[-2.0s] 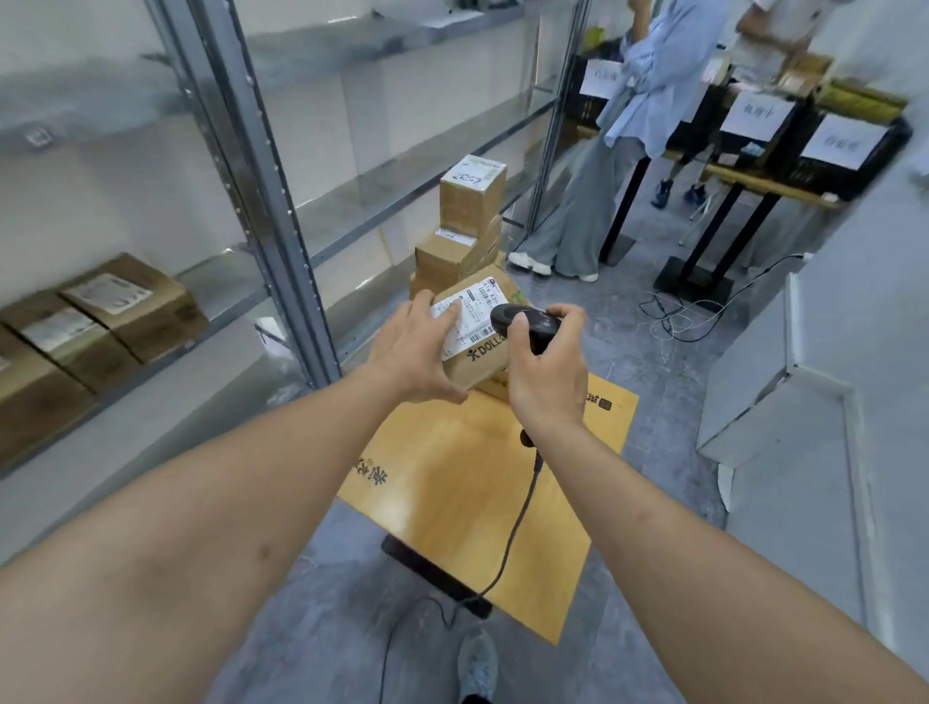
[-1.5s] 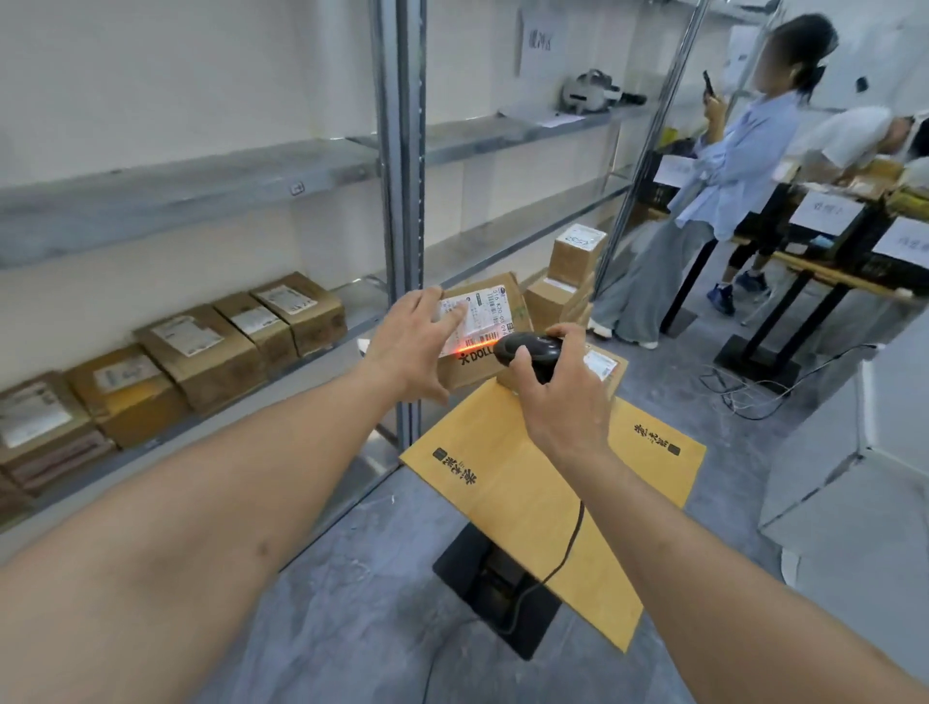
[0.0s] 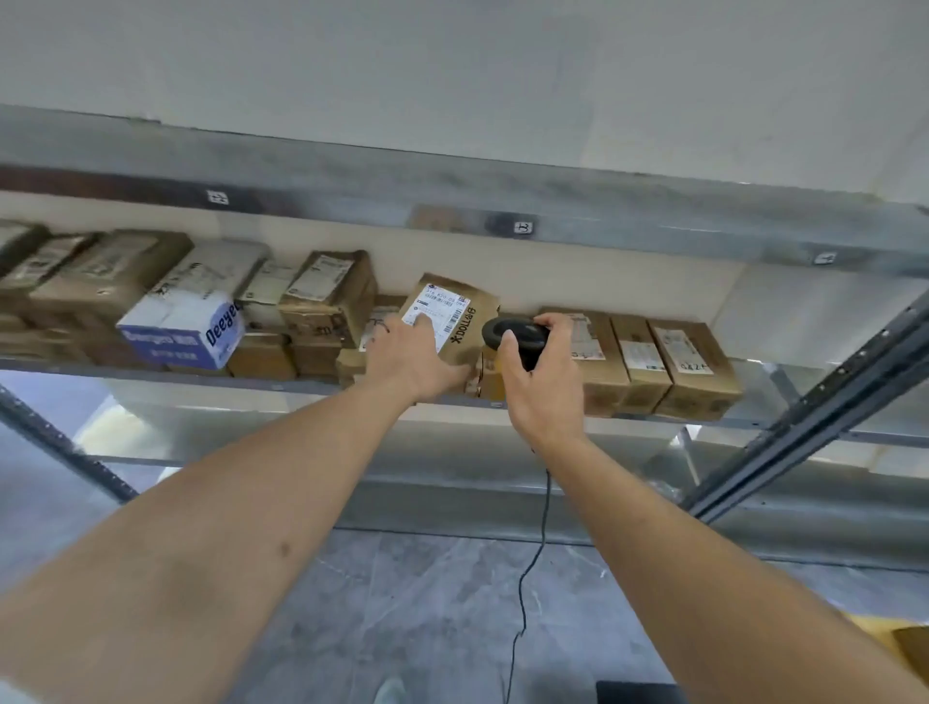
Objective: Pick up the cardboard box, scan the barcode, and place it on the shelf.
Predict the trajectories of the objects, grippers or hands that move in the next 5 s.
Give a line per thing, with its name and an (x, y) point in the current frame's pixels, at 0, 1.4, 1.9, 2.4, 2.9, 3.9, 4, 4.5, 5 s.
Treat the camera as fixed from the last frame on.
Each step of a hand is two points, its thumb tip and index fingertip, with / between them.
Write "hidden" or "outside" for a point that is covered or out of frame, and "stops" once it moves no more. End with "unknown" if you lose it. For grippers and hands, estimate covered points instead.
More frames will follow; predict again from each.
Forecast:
black corded barcode scanner: (515, 338) (486, 280) (500, 273) (567, 321) outside outside outside outside outside
flat cardboard box with black lettering: (447, 319) (390, 311) (401, 304) stops
left hand: (480, 365)/(423, 335) (441, 311)/(418, 307) (454, 301)/(436, 294) (511, 338)/(505, 311) (809, 523)/(797, 459) outside outside outside outside
right hand: (511, 331)/(536, 320) (483, 275)/(497, 269) (496, 268)/(518, 261) (562, 313)/(597, 310) outside outside outside outside outside

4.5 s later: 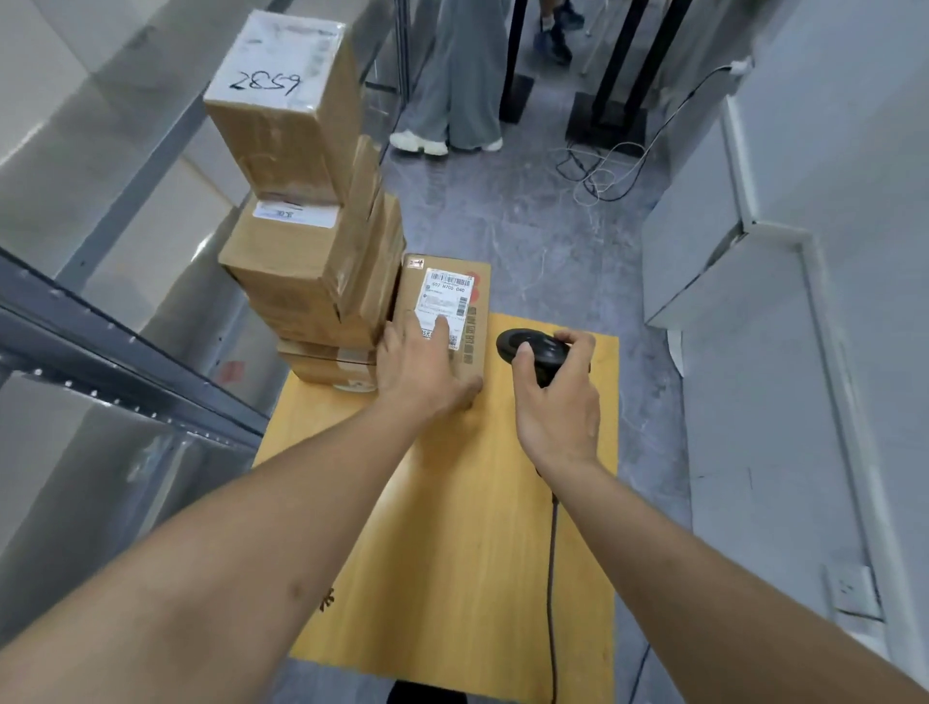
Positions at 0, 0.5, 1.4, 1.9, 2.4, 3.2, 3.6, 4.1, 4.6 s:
black corded barcode scanner: (533, 350) (558, 372) (580, 530) (475, 653) (464, 648) (445, 672) outside hidden hidden
large cardboard box with small corner sticker: (443, 319) (462, 350) (442, 480) (379, 593) (397, 599) (404, 630) (287, 677) outside outside
left hand: (485, 378)/(440, 323) (517, 422)/(481, 368) (531, 611)/(420, 513) outside/(341, 654) (384, 685)/(319, 637) outside/(319, 668) outside outside unknown
right hand: (530, 346)/(553, 338) (558, 366)/(579, 357) (582, 526)/(600, 505) (471, 654)/(499, 621) (459, 650)/(485, 618) (439, 679)/(468, 643) outside unknown

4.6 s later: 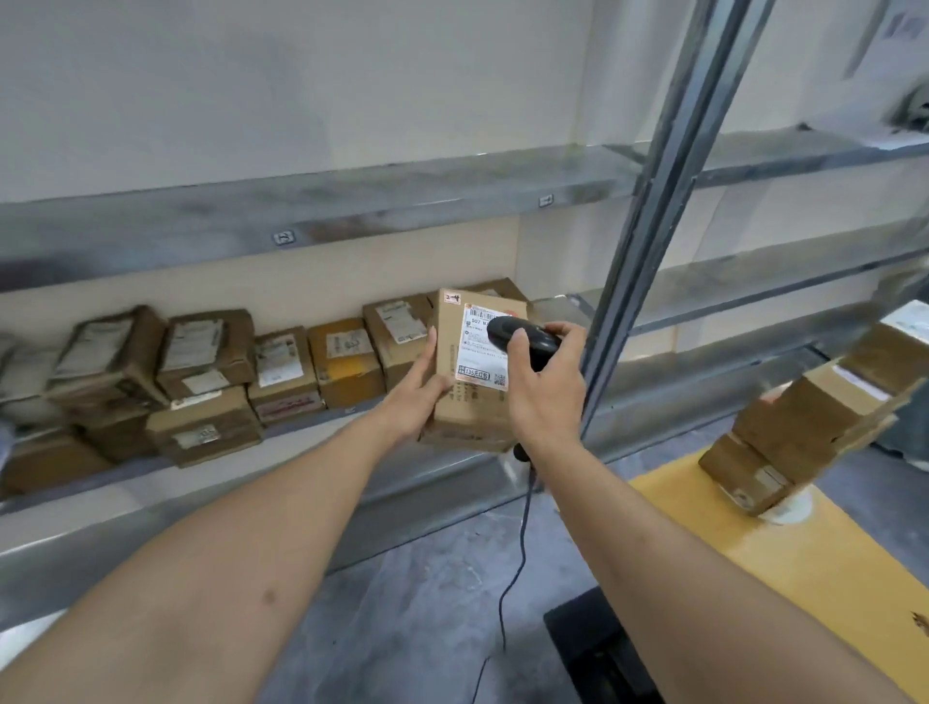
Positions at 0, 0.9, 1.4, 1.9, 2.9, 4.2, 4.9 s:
black corded barcode scanner: (524, 338) (369, 292) (324, 299) (307, 291) (420, 327) outside outside
large cardboard box with small corner sticker: (478, 367) (311, 330) (292, 332) (283, 330) stops
left hand: (452, 374)/(432, 322) (282, 319)/(267, 296) (264, 323)/(256, 333) (272, 330)/(266, 316) (382, 350)/(373, 333) outside outside
right hand: (522, 331)/(542, 332) (367, 284)/(382, 283) (320, 290)/(341, 295) (300, 286)/(323, 285) (412, 318)/(436, 312) outside outside

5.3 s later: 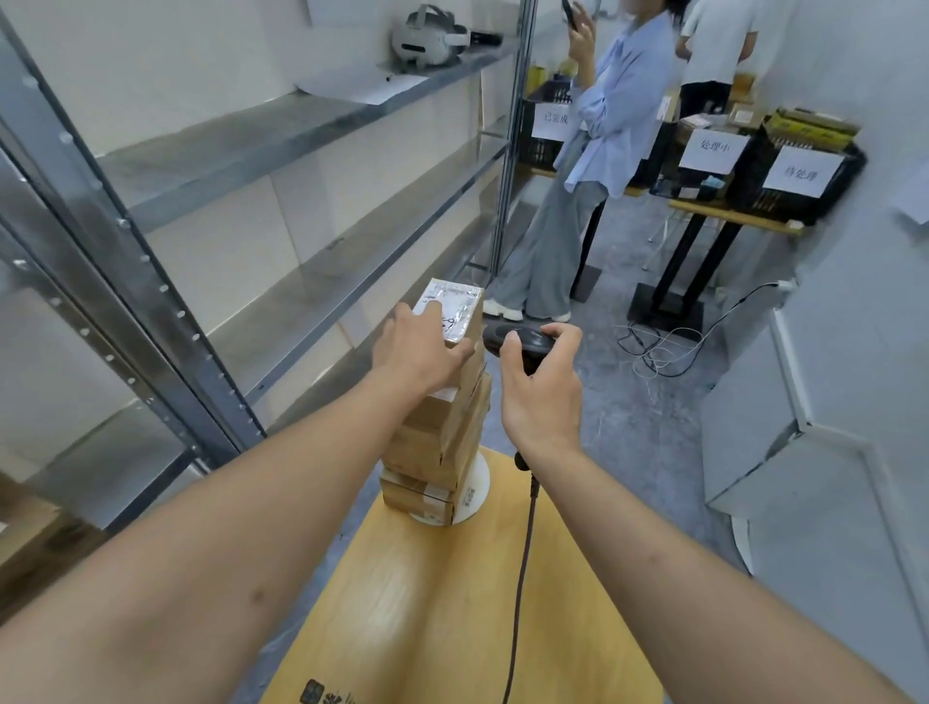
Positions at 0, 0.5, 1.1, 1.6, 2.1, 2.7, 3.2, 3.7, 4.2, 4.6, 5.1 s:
black corded barcode scanner: (518, 343) (504, 374) (317, 572) outside outside outside outside outside outside outside outside
small cardboard box marked 6532: (450, 319) (436, 325) (238, 477) outside outside outside outside outside outside stops
left hand: (472, 336)/(434, 320) (429, 387)/(414, 311) (218, 595)/(188, 474) outside outside outside outside outside outside outside outside
right hand: (517, 333)/(539, 334) (502, 365)/(525, 355) (301, 581)/(337, 528) outside outside outside outside outside outside outside outside

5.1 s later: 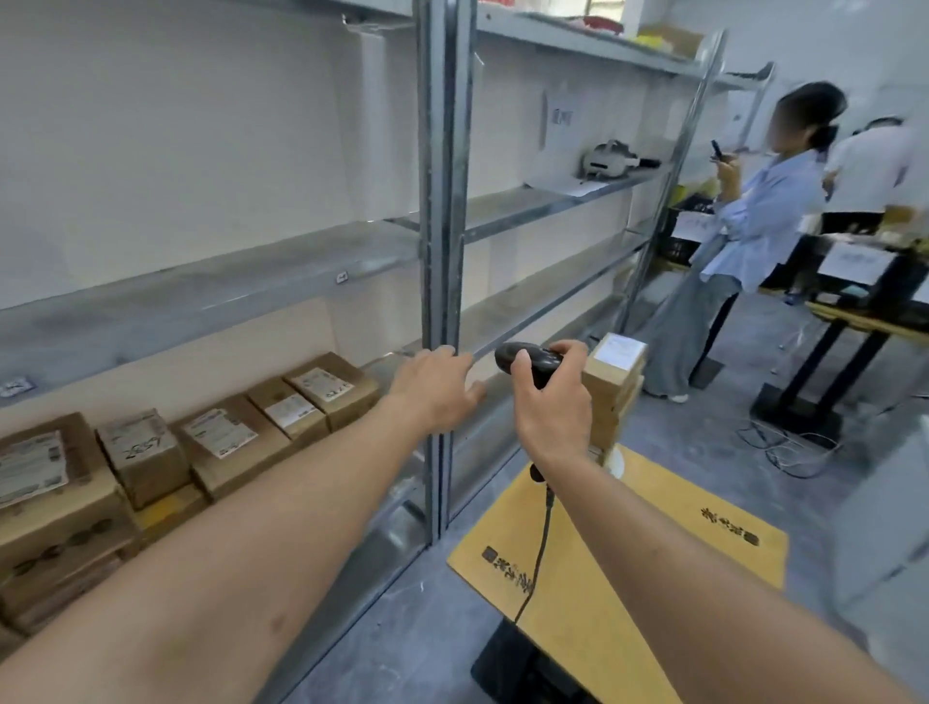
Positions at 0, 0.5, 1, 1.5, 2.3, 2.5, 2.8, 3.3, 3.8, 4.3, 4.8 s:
black corded barcode scanner: (528, 361) (685, 369) (670, 356) (670, 364) (630, 423) (601, 453) (570, 494) (550, 513) (543, 515) (524, 488) (476, 428)
narrow cardboard box with blue-topped label: (614, 369) (614, 369) (614, 369) (618, 372) (560, 417) (536, 450) (517, 507) (511, 538) (508, 561) (488, 525) (441, 457)
left hand: (484, 380)/(466, 367) (625, 382)/(602, 366) (628, 376)/(602, 352) (632, 386)/(608, 355) (592, 455)/(554, 407) (570, 486)/(532, 442) (539, 543)/(506, 498) (511, 547)/(494, 521) (509, 573)/(480, 527) (487, 549)/(460, 494) (435, 483)/(408, 430)
right hand: (528, 351)/(549, 351) (686, 360)/(701, 363) (671, 350)/(684, 355) (669, 357)/(684, 364) (630, 414)/(642, 420) (601, 443)/(615, 447) (569, 486)/(584, 489) (549, 505)/(564, 508) (542, 508)/(555, 511) (524, 481)/(539, 482) (475, 420)/(490, 421)

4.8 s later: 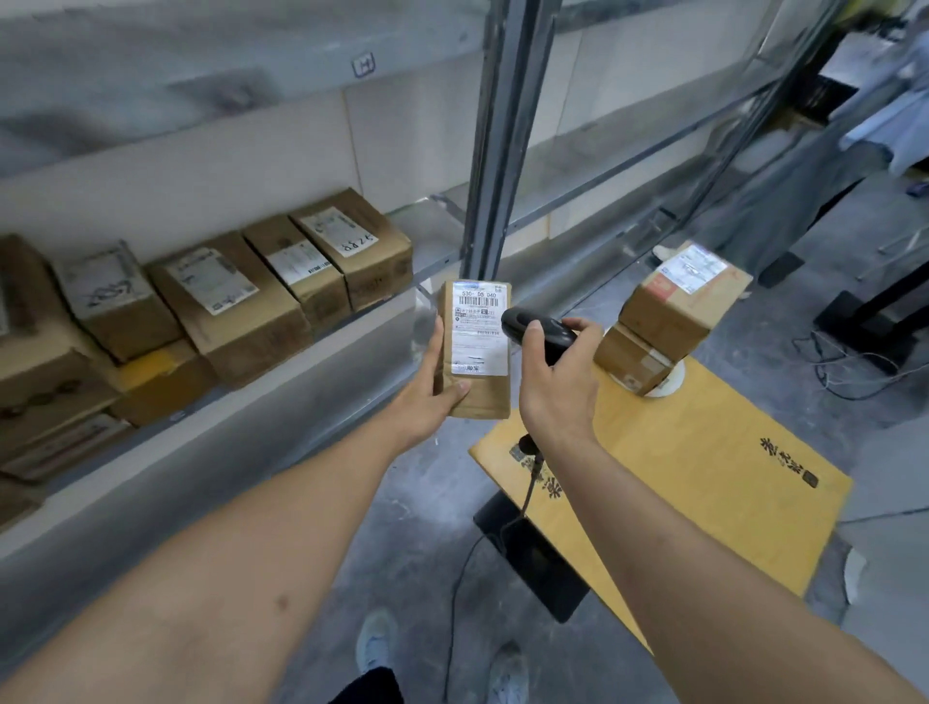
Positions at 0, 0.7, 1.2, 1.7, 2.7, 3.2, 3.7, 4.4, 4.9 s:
black corded barcode scanner: (539, 332) (338, 196) (283, 173) (267, 171) (317, 200) (591, 258) (831, 321) (790, 291) (773, 307)
narrow cardboard box with blue-topped label: (478, 347) (289, 227) (211, 261) (184, 248) (190, 259) (190, 259) (190, 259) hidden hidden
cardboard box with red tape and print: (684, 299) (684, 299) (684, 299) (684, 299) (684, 299) (684, 299) (684, 299) (684, 299) (698, 283)
left hand: (470, 385)/(442, 315) (279, 256)/(232, 192) (198, 249)/(158, 227) (262, 251)/(215, 230) (285, 254)/(274, 228) (522, 288)/(505, 247) (733, 336)/(703, 295) (723, 314)/(698, 282) (726, 329)/(688, 265)
right hand: (540, 323)/(559, 326) (330, 182)/(359, 185) (275, 161)/(299, 162) (256, 160)/(283, 162) (306, 182)/(345, 185) (595, 240)/(625, 251) (847, 310)/(856, 319) (798, 281)/(810, 296) (776, 297)/(791, 312)

